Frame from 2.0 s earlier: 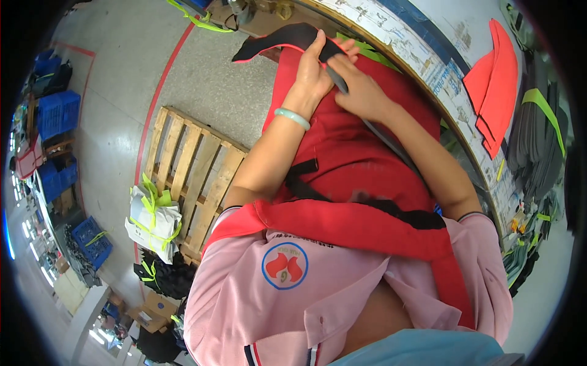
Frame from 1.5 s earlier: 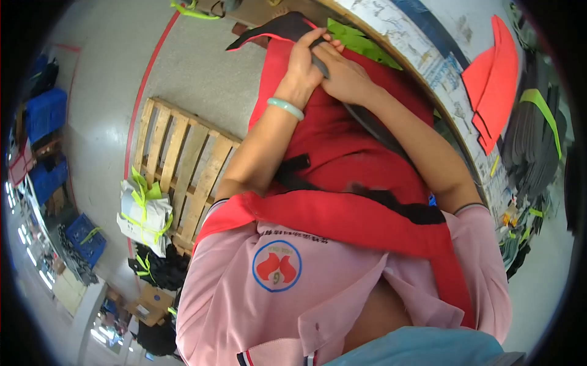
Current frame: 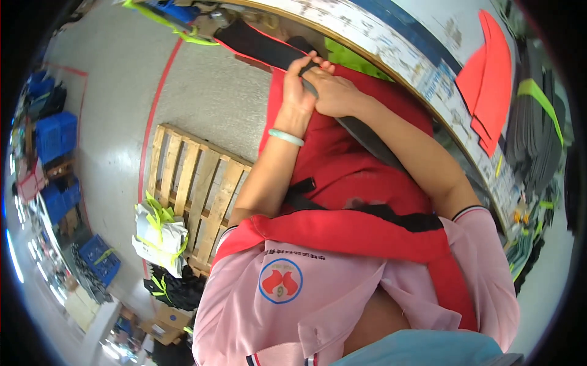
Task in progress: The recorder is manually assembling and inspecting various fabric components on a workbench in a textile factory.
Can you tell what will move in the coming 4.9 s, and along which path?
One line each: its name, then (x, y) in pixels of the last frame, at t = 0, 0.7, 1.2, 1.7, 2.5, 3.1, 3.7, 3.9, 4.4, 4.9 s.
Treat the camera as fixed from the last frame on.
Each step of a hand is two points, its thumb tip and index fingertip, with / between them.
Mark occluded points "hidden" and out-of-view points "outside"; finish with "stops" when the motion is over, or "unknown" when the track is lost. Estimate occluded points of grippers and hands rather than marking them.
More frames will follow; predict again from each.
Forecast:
black and red fabric strap sleeve: (266, 49) (252, 52) (265, 52) (280, 56) (284, 59) (279, 56) (289, 61) (283, 56) (288, 59) (292, 61)
gray foam padding strip: (358, 129) (353, 128) (356, 125) (338, 112) (334, 111) (354, 124) (335, 115) (348, 122) (330, 107) (331, 107)
right hand: (321, 99)/(305, 80) (319, 103)/(306, 84) (322, 104)/(314, 92) (334, 116)/(320, 93) (336, 112)/(319, 90) (329, 107)/(313, 80) (335, 121)/(317, 91) (327, 106)/(311, 78) (332, 116)/(320, 93) (331, 113)/(320, 90)

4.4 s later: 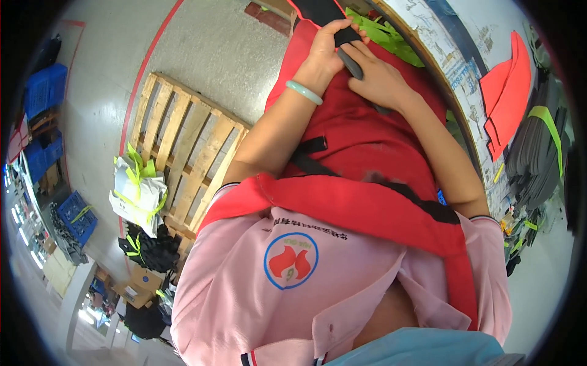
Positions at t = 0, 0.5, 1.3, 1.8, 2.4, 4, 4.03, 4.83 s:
black and red fabric strap sleeve: (319, 11) (322, 14) (324, 13) (321, 8) (315, 5) (316, 7) (315, 6) (394, 20)
gray foam padding strip: (354, 69) (355, 69) (356, 72) (348, 61) (343, 52) (327, 65) (325, 62) hidden
left hand: (345, 18)/(349, 22) (342, 15)/(348, 18) (337, 14)/(346, 18) (342, 16)/(353, 21) (338, 14)/(343, 17) (327, 19)/(341, 21) (326, 19)/(340, 21) (392, 97)/(401, 88)
right hand: (354, 79)/(345, 52) (354, 75)/(347, 49) (360, 80)/(346, 50) (361, 66)/(340, 40) (358, 54)/(337, 38) (343, 71)/(330, 59) (343, 71)/(329, 58) (390, 18)/outside

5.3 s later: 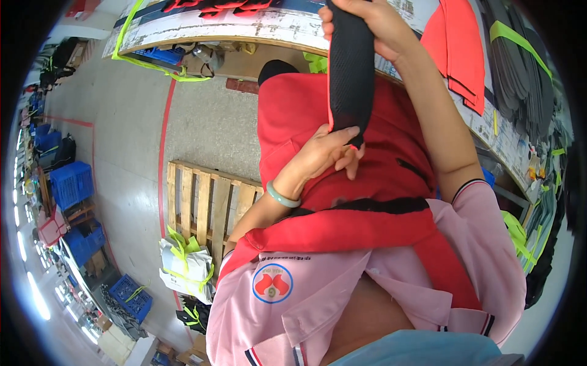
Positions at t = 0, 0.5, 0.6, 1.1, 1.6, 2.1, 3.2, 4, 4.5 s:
black and red fabric strap sleeve: (351, 55) (268, 56) (231, 67) (219, 95) (222, 90) (214, 90) (227, 100) (212, 81) (291, 154)
left hand: (352, 125)/(359, 146) (324, 89)/(320, 71) (283, 80)/(283, 72) (273, 77)/(281, 77) (267, 87)/(267, 82) (272, 91)/(273, 85) (231, 89)/(230, 84) (156, 43)/(159, 43) (309, 97)/(312, 96)
right hand: outside (266, 45)/(258, 46) (302, 49)/(295, 38) (319, 68)/(317, 55) (311, 119)/(325, 128) (311, 107)/(321, 109) (303, 126)/(314, 121) (303, 129)/(310, 126) (295, 86)/(301, 79)

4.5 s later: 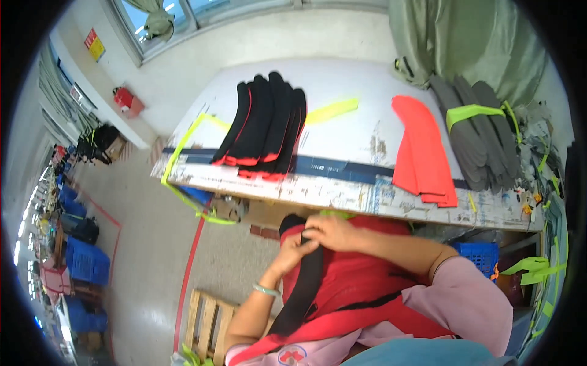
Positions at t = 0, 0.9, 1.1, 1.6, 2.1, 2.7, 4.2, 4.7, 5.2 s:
black and red fabric strap sleeve: (307, 284) (321, 285) (326, 282) (341, 261) (328, 255) (309, 272) (315, 281) (288, 272) (281, 269)
yellow-handled needle tool: (472, 203) (472, 203) (472, 203) (476, 199) (441, 208) (358, 224) (364, 248) (353, 242) (352, 249)
left hand: (317, 241)/(319, 241) (353, 253)/(354, 253) (359, 255)/(360, 257) (370, 221)/(371, 225) (355, 221)/(357, 218) (341, 233)/(341, 229) (350, 242)/(351, 236) (347, 255)/(349, 246) (345, 261)/(348, 252)
right hand: (307, 235)/(311, 229) (344, 241)/(350, 246) (355, 234)/(359, 244) (470, 194)/(474, 195) (413, 219)/(407, 220) (364, 231)/(358, 232) (365, 242)/(357, 251) (361, 245)/(360, 244) (361, 254)/(361, 254)

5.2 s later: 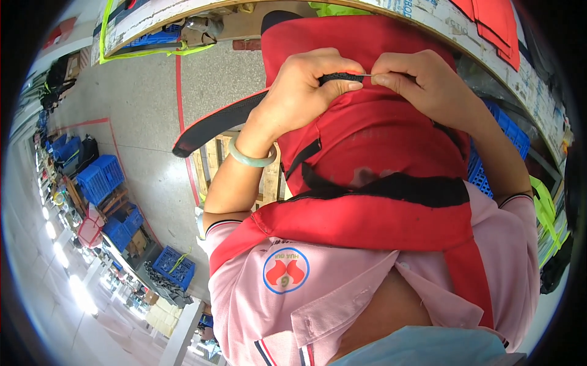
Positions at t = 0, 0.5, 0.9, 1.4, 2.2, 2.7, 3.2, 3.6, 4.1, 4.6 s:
black and red fabric strap sleeve: (246, 110) (252, 129) (250, 128) (291, 133) (290, 137) (297, 130) (312, 119) (317, 128) (317, 86) (197, 54)
yellow-handled needle tool: (370, 75) (370, 60) (364, 77) (361, 59) (352, 63) (385, 39) (532, 87) (532, 94) stops
left hand: (355, 88)/(360, 73) (352, 83)/(355, 71) (354, 89)/(357, 79) (339, 72)/(342, 64) (336, 68)/(340, 59) (351, 61)/(356, 47) (371, 66)/(365, 26) (376, 75)/(356, 17) (312, 111)/(310, 104) (243, 54)/(244, 53)
right hand: (384, 82)/(382, 80) (378, 66)/(377, 76) (372, 81)/(373, 86) (372, 67)/(368, 76) (361, 70)/(359, 82) (396, 41)/(388, 40) (519, 50)/(522, 43) (367, 31)/(361, 46) outside (297, 78)/(303, 78)

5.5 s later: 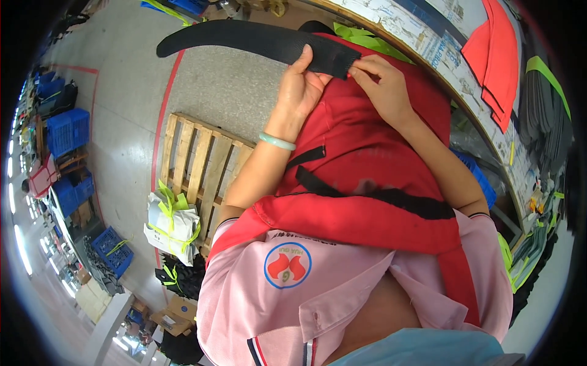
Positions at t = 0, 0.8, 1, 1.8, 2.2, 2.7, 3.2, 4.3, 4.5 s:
black and red fabric strap sleeve: (261, 39) (283, 48) (283, 49) (296, 70) (295, 80) (315, 92) outside (392, 89) (416, 95)
left hand: (305, 47)/(318, 44) (329, 58)/(339, 72) (329, 58)/(342, 75) (208, 66)/(219, 63) (205, 72)/(213, 68) (306, 81)/(304, 68) outside (335, 35)/(334, 29) (327, 41)/(333, 39)
right hand: (355, 73)/(352, 65) (366, 71)/(360, 68) (365, 73)/(360, 69) (378, 85)/(371, 75) (379, 94)/(369, 89) (390, 54)/(379, 54) outside (359, 41)/(364, 44) (360, 43)/(367, 45)

